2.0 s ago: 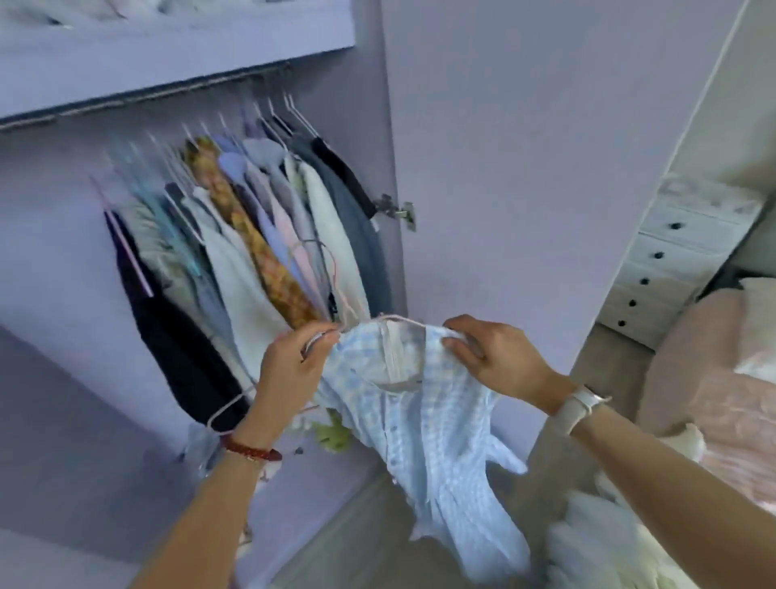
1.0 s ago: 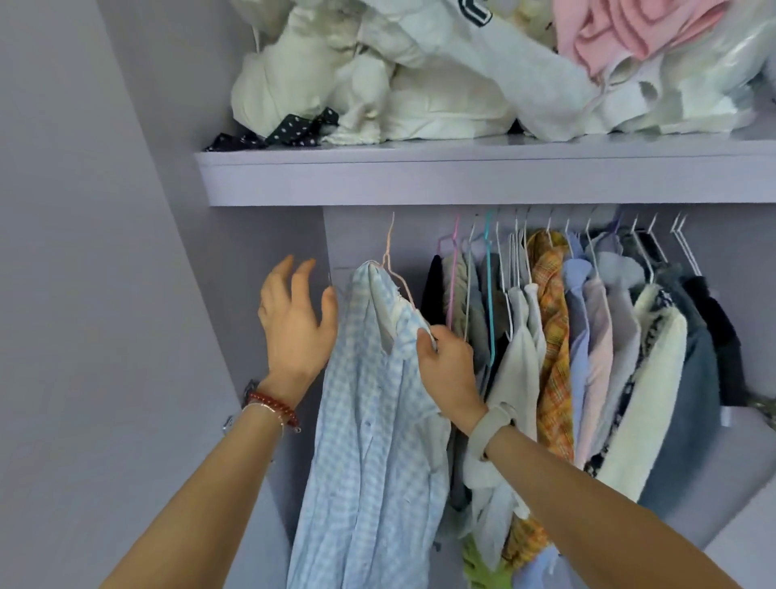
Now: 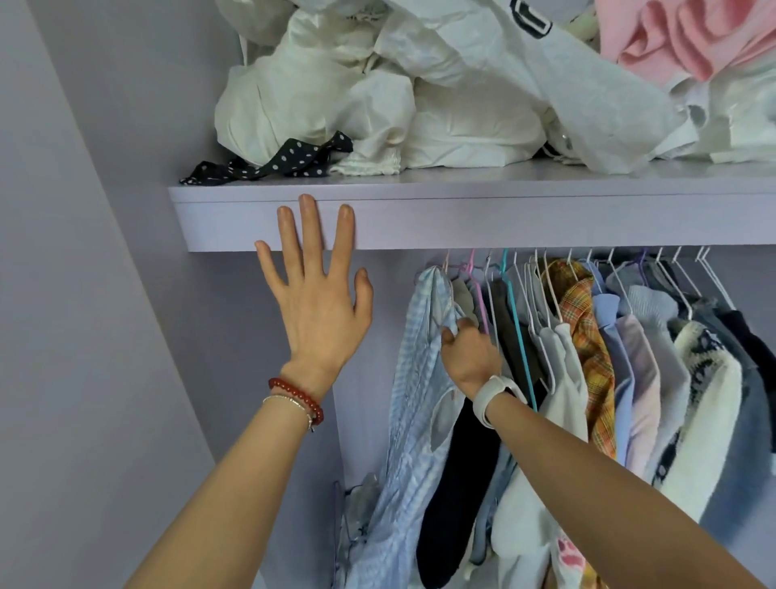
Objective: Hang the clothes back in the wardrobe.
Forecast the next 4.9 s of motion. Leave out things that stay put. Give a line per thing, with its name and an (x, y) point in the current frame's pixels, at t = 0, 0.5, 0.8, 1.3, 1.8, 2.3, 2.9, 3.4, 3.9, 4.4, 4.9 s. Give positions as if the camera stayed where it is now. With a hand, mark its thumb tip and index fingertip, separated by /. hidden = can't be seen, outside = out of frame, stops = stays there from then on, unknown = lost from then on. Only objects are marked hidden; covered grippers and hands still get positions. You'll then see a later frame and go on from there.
blue gingham dress on hanger: (410, 431) (454, 493) stops
left hand: (356, 268)/(339, 201) (482, 445)/(482, 405) outside unknown
right hand: (447, 325)/(459, 330) (558, 457)/(558, 429) outside unknown

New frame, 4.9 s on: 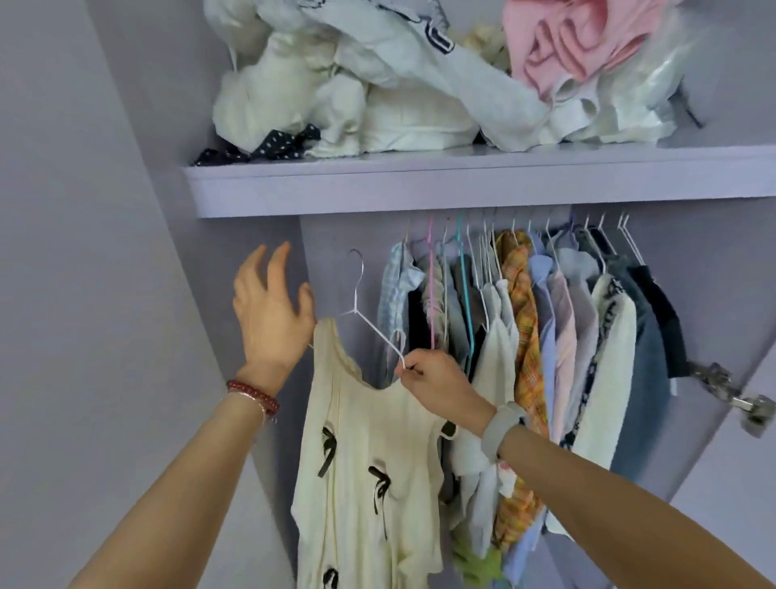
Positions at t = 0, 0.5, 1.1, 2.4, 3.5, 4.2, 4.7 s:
cream top with black bows on hanger: (364, 474) (357, 380) (370, 374) stops
left hand: (302, 286)/(283, 247) (324, 245)/(308, 193) (330, 250)/(314, 193) unknown
right hand: (403, 370)/(396, 375) (382, 281)/(382, 281) (403, 291)/(405, 271) unknown

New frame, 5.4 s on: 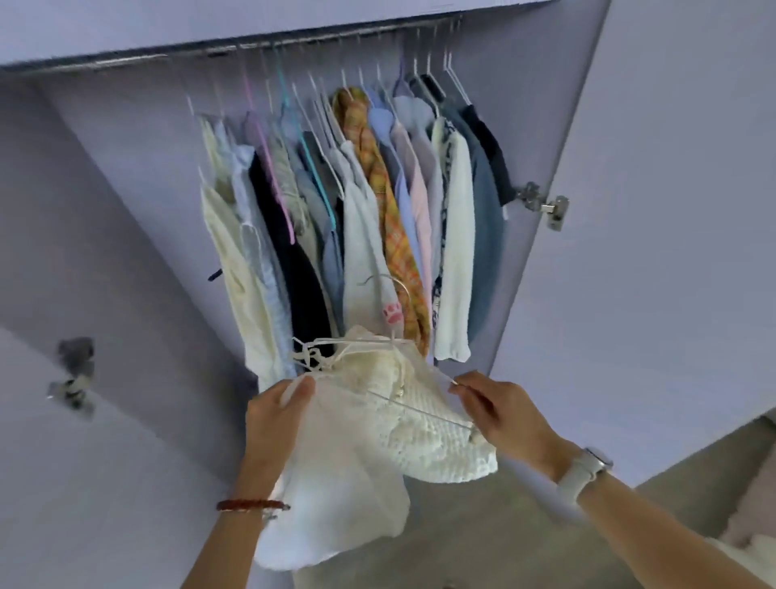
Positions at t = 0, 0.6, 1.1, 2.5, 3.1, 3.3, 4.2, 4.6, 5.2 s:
white crochet-top dress on white hanger: (358, 443) (222, 368) (163, 274) (174, 276) (196, 288) (203, 284) hidden hidden hidden
left hand: (309, 378)/(304, 408) (105, 281)/(124, 295) (94, 156)/(105, 162) (119, 169)/(126, 188) (171, 218)/(156, 210) (195, 229)/(184, 218) outside/(718, 575) outside outside
right hand: (461, 386)/(451, 388) (226, 261)/(216, 275) (201, 197)/(197, 208) (212, 168)/(212, 169) (217, 178)/(223, 195) (227, 181)/(228, 200) outside unknown

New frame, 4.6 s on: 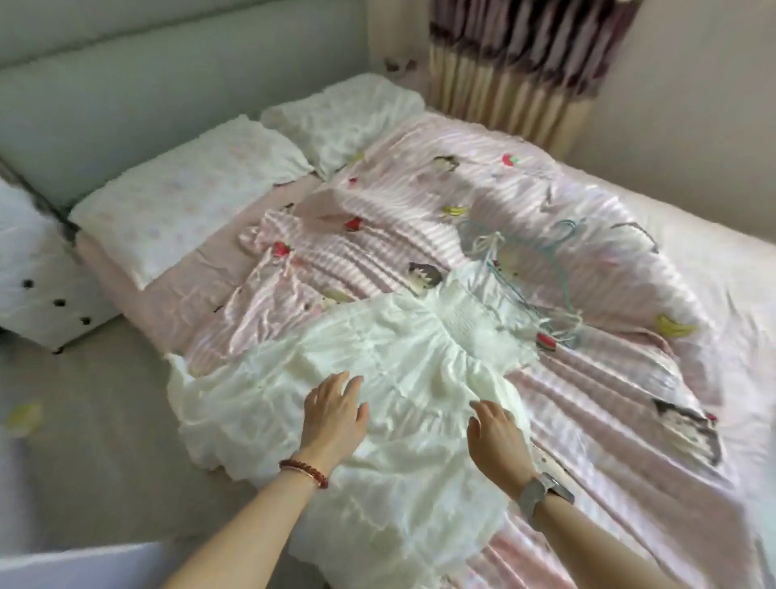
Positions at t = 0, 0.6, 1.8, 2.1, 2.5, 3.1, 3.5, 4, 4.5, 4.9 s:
cream smocked dress on teal hanger: (388, 401) (388, 401) (366, 415) (288, 475) outside outside outside outside outside hidden
left hand: (364, 394)/(359, 367) (412, 325)/(394, 301) (299, 311)/(301, 328) outside/(4, 427) unknown
right hand: (473, 416)/(470, 396) (538, 348)/(545, 337) (462, 323)/(466, 345) (297, 360)/(323, 381) outside outside outside outside unknown

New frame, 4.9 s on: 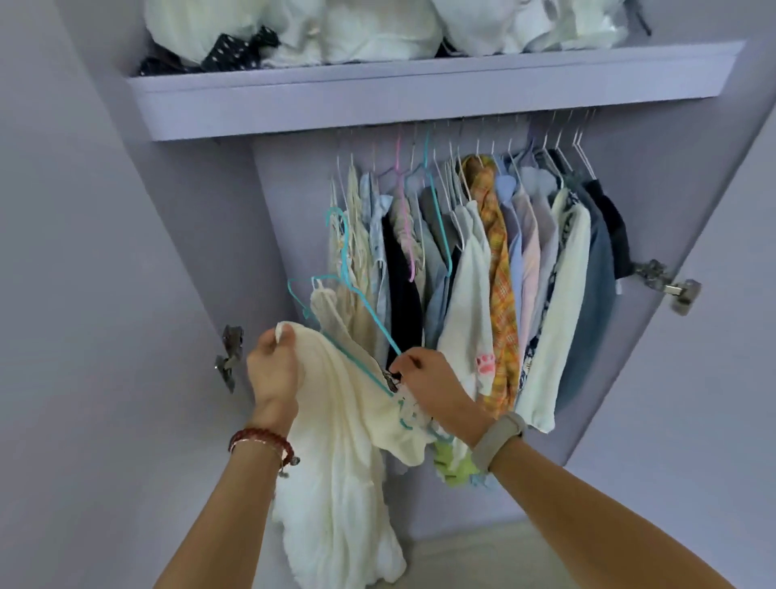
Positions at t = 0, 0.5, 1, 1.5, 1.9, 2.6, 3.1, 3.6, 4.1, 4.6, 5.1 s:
cream smocked dress on teal hanger: (337, 443) (299, 319) (311, 319) (309, 325) (309, 330) (309, 338) (306, 342) (304, 357) (311, 366) (326, 368) (340, 348)
left hand: (283, 324)/(293, 328) (249, 166)/(253, 167) (276, 210)/(279, 209) (280, 241)/(282, 246) (283, 258)/(289, 257) (298, 250)/(306, 242) (298, 249)/(306, 235) (280, 252)/(284, 246) (272, 257)/(276, 250) (318, 247)/(311, 228) (353, 234)/(311, 214)
right hand: (401, 357)/(390, 370) (343, 239)/(328, 239) (348, 245)/(338, 249) (339, 238)/(328, 239) (327, 240)/(319, 247) (305, 223)/(300, 229) (300, 227)/(296, 222) (279, 235)/(272, 221) (300, 252)/(297, 240) (385, 254)/(370, 234) (408, 233)/(397, 220)

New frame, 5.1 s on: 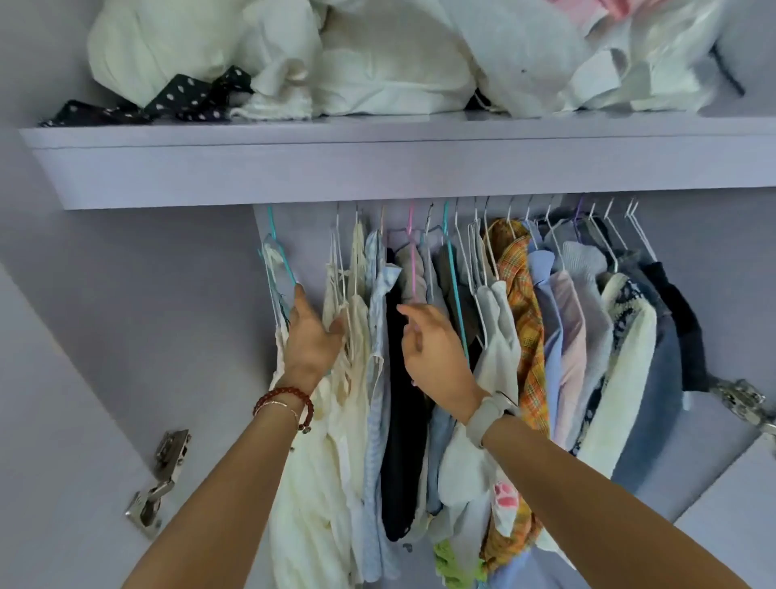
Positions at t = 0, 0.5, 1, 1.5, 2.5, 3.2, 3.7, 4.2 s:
blue gingham dress on hanger: (377, 401) (366, 433) (299, 412) (284, 344) stops
cream top with black bows on hanger: (356, 389) (344, 408) (284, 472) (275, 416) stops
cream smocked dress on teal hanger: (309, 474) (302, 458) (261, 475) (283, 460) (283, 460) (283, 460) (283, 460) hidden
bunch of trousers on hangers: (415, 395) (415, 395) (415, 395) (415, 395) (403, 366) (358, 373) (380, 335) (380, 335)
left hand: (343, 314)/(295, 284) (262, 333)/(249, 298) (222, 324)/(216, 294) (289, 293)/(272, 260) (384, 317)/(386, 302) (346, 316)/(341, 299) (500, 291)/(483, 262) (501, 304)/(484, 276)
right hand: (411, 325)/(400, 304) (349, 349)/(365, 297) (239, 337)/(243, 293) (362, 310)/(348, 297) (411, 338)/(418, 299) (374, 332)/(375, 301) (582, 315)/(578, 292) (577, 314)/(587, 298)

